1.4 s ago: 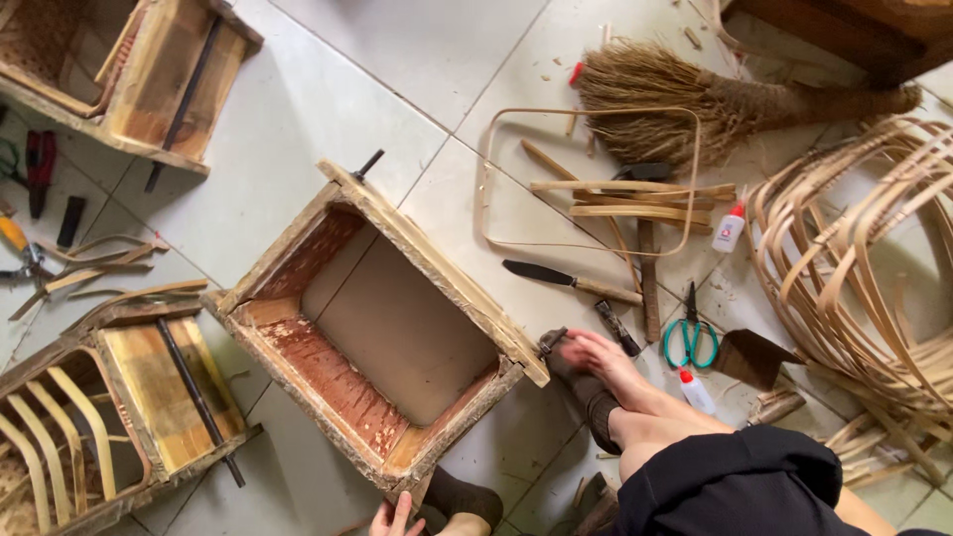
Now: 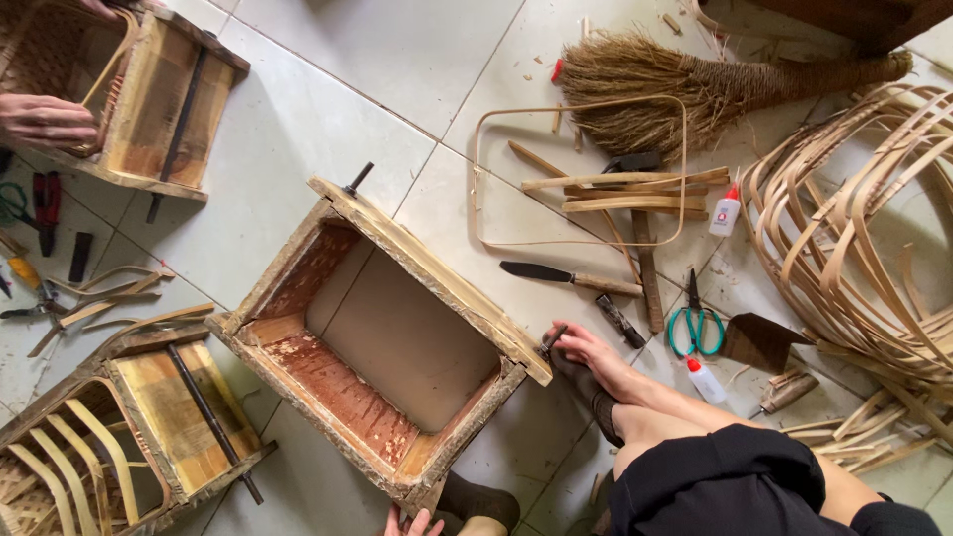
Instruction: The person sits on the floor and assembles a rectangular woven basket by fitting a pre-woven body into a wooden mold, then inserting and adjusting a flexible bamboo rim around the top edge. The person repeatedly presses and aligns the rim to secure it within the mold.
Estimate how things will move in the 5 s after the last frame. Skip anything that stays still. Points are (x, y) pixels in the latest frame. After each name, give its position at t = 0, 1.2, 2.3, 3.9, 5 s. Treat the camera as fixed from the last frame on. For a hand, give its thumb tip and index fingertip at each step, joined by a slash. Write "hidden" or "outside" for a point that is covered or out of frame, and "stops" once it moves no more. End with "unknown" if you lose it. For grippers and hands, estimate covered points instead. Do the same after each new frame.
right hand: (569, 334)/(555, 329) (571, 333)/(556, 327) (540, 346)/(542, 343) (607, 323)/(616, 300) (555, 368)/(543, 358)

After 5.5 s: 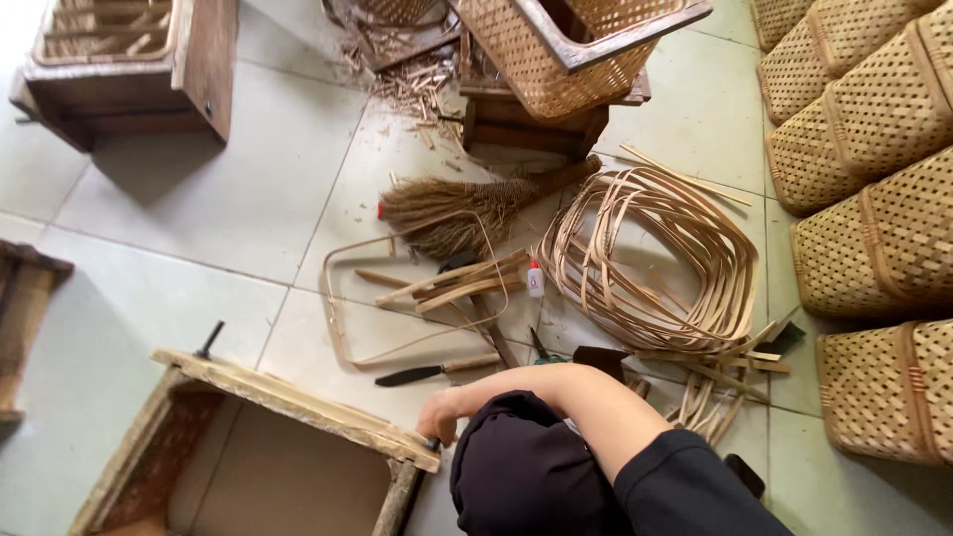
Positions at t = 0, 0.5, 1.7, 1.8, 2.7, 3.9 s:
rectangular wooden mold: (292, 495) (308, 502) (319, 488) (319, 491) (319, 482) (290, 506)
dark metal socket wrench: (433, 441) (483, 390) (252, 336) (252, 339) (249, 325) (443, 346)
right hand: (447, 443)/(442, 438) (473, 434)/(468, 426) (239, 357)/(212, 363) (241, 361)/(219, 363) (230, 348)/(225, 347) (437, 360)/(420, 322)

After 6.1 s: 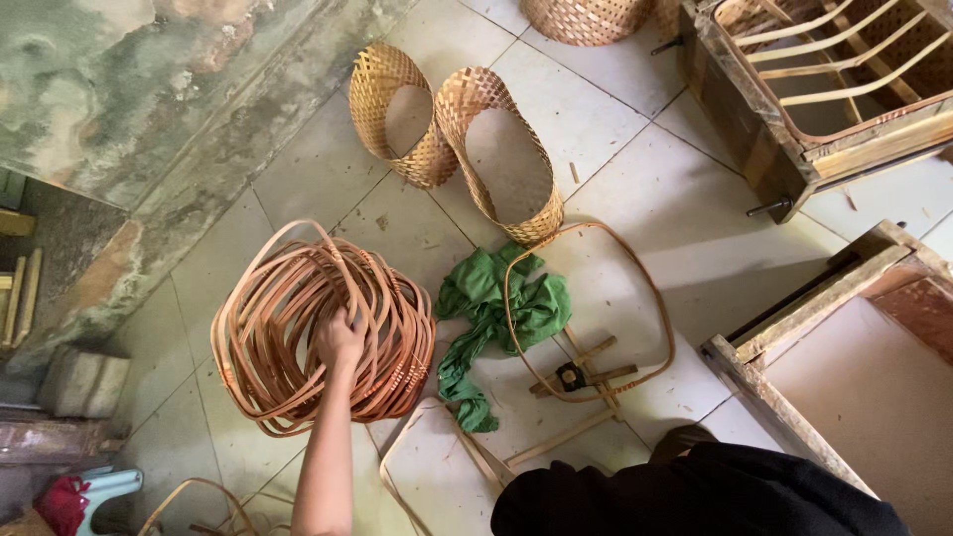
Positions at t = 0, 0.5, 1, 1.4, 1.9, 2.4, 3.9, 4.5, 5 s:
bamboo rim hoop: (295, 320) (291, 325) (286, 239) (575, 266) (809, 292) outside outside outside (904, 502)
bamboo rim hoop: (301, 328) (296, 330) (292, 246) (559, 268) (559, 282) stops
left hand: (359, 317)/(340, 303) (341, 359)/(343, 348) (388, 317)/(395, 310) (585, 356)/(597, 344) (768, 431)/(786, 419) (800, 429)/(801, 414) (753, 457)/(754, 419) (759, 465)/(762, 430) (707, 484)/(718, 456)

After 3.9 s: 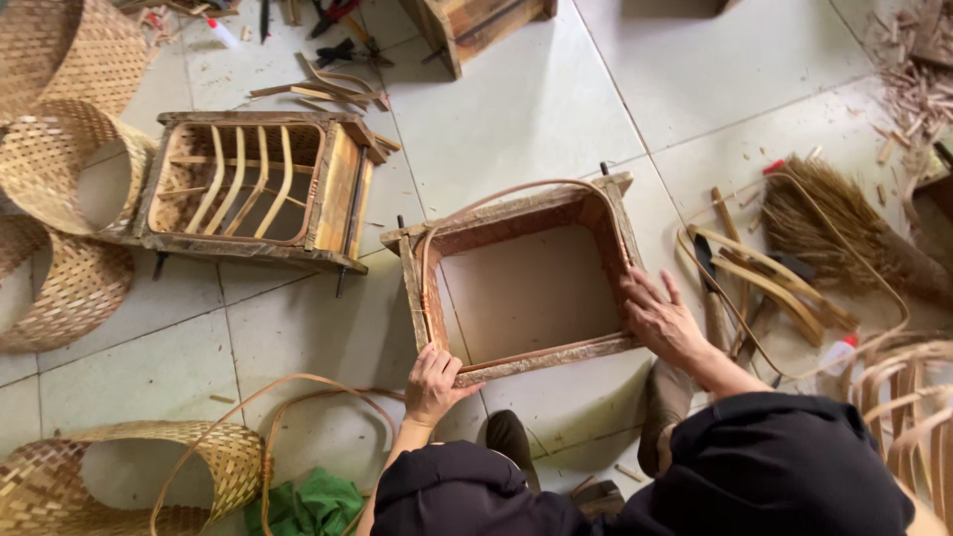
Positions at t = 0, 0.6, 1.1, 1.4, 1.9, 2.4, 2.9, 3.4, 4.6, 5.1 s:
bamboo rim hoop: (524, 277) (532, 281) (534, 309) (534, 308) (528, 322) (536, 323) (536, 321) (530, 326) (533, 328) (537, 328)
left hand: (481, 383)/(455, 369) (487, 383)/(463, 368) (497, 423)/(478, 404) (499, 425)/(473, 413) (492, 424)/(471, 412) (425, 317)/(409, 322) (428, 318)/(408, 323) (520, 274)/(511, 271) (527, 279)/(518, 273) (551, 275)/(518, 244)
right hand: (635, 321)/(624, 293) (646, 347)/(632, 322) (643, 386)/(652, 349) (679, 402)/(651, 364) (525, 246)/(505, 236) (529, 268)/(508, 255) (532, 277)/(513, 265) (576, 253)/(561, 216) (670, 379)/(639, 354) (544, 421)/(544, 408)

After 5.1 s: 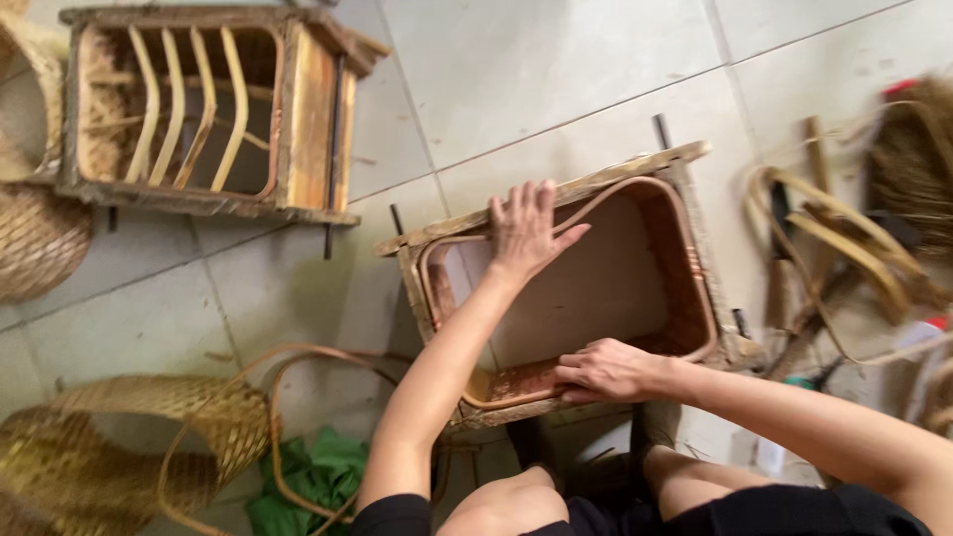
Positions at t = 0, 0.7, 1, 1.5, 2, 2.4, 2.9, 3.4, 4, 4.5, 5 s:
bamboo rim hoop: (566, 292) (564, 296) (558, 296) (552, 300) (545, 304) (561, 297) (565, 294) (562, 295) (558, 301) stops
left hand: (587, 226)/(547, 183) (583, 214)/(552, 191) (577, 289)/(573, 251) (587, 388)/(587, 366) (579, 420)/(588, 384) (434, 267)/(416, 252) (423, 257)/(416, 244) (422, 258)/(416, 244) (533, 235)/(535, 222) (537, 229)/(535, 228) (533, 221)/(528, 208)
right hand: (568, 400)/(568, 382) (552, 392)/(563, 379) (601, 391)/(585, 368) (639, 389)/(619, 372) (712, 383)/(692, 367) (556, 244)/(537, 219) (532, 234)/(529, 227) (537, 214)/(515, 191) (664, 209)/(642, 167) (670, 211)/(653, 175) (669, 213)/(652, 175)

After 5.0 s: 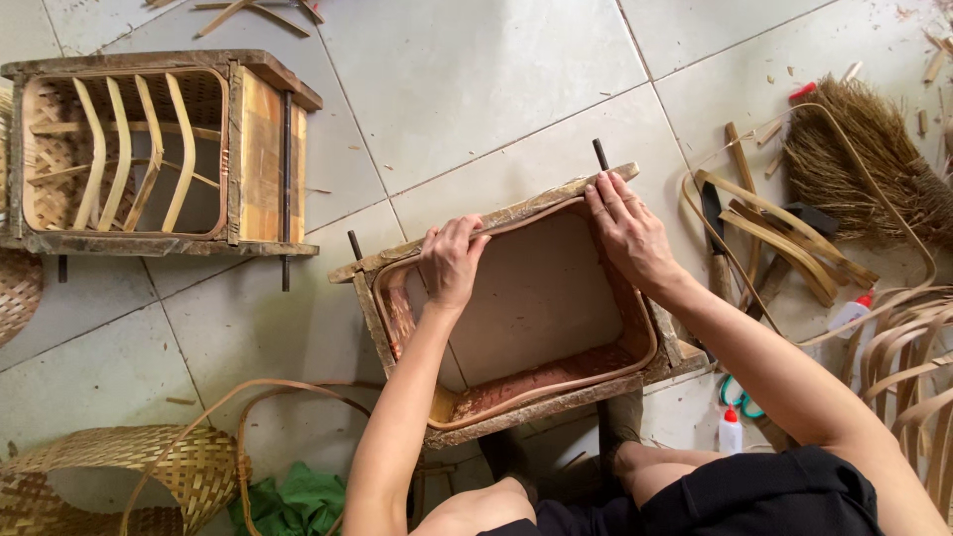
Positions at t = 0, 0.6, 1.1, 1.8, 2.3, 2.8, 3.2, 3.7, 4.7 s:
rectangular wooden mold: (509, 310) (509, 310) (509, 310) (509, 310) (509, 310) (517, 313) (531, 260) (515, 267) (510, 268)
bamboo rim hoop: (514, 311) (508, 312) (507, 313) (516, 308) (517, 310) (520, 316) (516, 294) (510, 266) (491, 276)
bamboo rim hoop: (247, 471) (247, 471) (247, 471) (247, 471) (247, 471) (247, 471) (247, 471) (247, 471) (70, 413)
left hand: (487, 235)/(480, 223) (559, 387)/(555, 381) (556, 386)/(551, 375) (544, 422)/(544, 384) (454, 343)/(450, 322) (384, 337)/(375, 308) (350, 311)/(348, 295) (363, 321)/(363, 305) (225, 446)/(204, 427)
right hand: (610, 218)/(590, 183) (653, 368)/(650, 357) (651, 365)/(648, 356) (644, 378)/(629, 365) (647, 274)/(635, 262) (641, 268)/(639, 251) (692, 234)/(693, 218) (662, 249)/(646, 232) (619, 188)/(612, 170)

